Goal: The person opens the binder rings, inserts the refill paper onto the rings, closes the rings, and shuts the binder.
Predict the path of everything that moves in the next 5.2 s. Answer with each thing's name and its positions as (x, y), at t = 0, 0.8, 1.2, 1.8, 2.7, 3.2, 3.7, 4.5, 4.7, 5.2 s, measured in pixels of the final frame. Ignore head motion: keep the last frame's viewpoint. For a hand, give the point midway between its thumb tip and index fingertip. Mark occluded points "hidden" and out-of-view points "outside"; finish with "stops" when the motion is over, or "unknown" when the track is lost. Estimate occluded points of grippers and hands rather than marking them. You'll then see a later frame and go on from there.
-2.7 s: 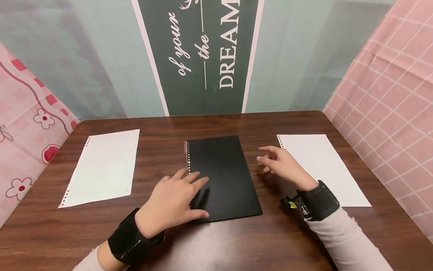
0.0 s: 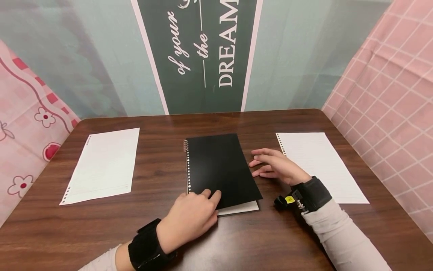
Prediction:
black ring binder notebook: (220, 171) (219, 170) (219, 170) (219, 169) (219, 168) (219, 166) (218, 167) (213, 166) stops
left hand: (220, 204) (219, 203) (219, 204) (220, 203) (218, 202) (214, 212) (214, 212) (207, 215) (206, 214) (203, 211)
right hand: (259, 156) (258, 156) (255, 155) (252, 154) (250, 151) (249, 147) (246, 145) (233, 143) (230, 142) (220, 141)

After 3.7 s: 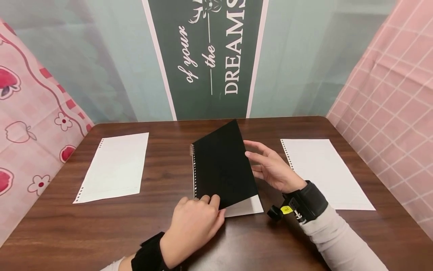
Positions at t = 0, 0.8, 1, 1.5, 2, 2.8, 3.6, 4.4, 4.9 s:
black ring binder notebook: (223, 168) (218, 167) (218, 167) (216, 168) (215, 170) (215, 175) (215, 176) (208, 175) (208, 174)
left hand: (219, 211) (213, 213) (211, 213) (209, 209) (205, 207) (197, 208) (192, 211) (174, 200) (162, 194)
right hand: (251, 148) (238, 146) (235, 145) (225, 144) (217, 142) (230, 155) (233, 172) (234, 172) unknown

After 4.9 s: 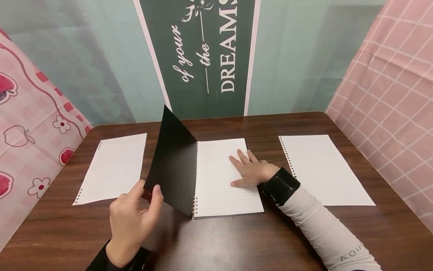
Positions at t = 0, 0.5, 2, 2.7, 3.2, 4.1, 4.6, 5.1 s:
black ring binder notebook: (202, 173) (201, 172) (211, 174) (213, 175) (214, 177) stops
left hand: (155, 194) (151, 193) (144, 198) (147, 210) (148, 219) (151, 223) (167, 170) (192, 139)

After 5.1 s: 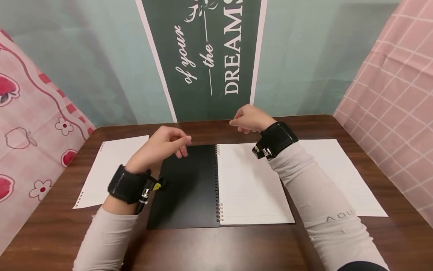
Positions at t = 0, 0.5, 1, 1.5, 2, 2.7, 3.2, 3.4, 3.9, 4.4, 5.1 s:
left hand: (194, 144) (209, 133) (216, 135) (215, 141) (216, 147) (217, 147) (217, 146) (217, 146) (217, 146) (212, 139) (214, 147)
right hand: (237, 124) (226, 131) (224, 138) (223, 141) (223, 144) (222, 146) (222, 146) (222, 146) (222, 146) (225, 140) (225, 150)

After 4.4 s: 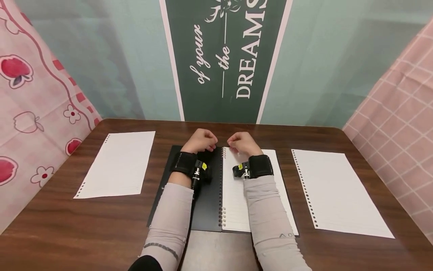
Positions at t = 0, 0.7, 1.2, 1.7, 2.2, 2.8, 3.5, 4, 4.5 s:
left hand: (221, 141) (223, 150) (223, 157) (224, 158) (224, 157) (224, 156) (222, 158) stops
right hand: (233, 144) (233, 153) (232, 156) (231, 158) (231, 158) (232, 149) stops

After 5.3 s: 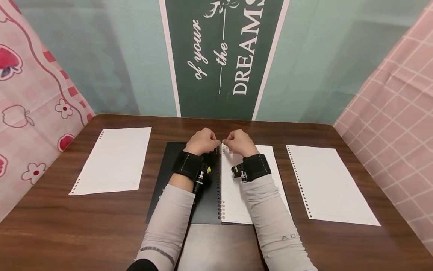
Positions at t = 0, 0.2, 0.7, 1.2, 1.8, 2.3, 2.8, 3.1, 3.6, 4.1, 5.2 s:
left hand: (221, 145) (217, 146) (214, 148) (211, 157) (213, 177) (215, 195) (221, 202) (221, 202) (220, 202) (218, 206) (220, 219)
right hand: (229, 144) (227, 144) (232, 151) (234, 160) (238, 185) (235, 200) (233, 203) (233, 203) (236, 200) (241, 202) (234, 219)

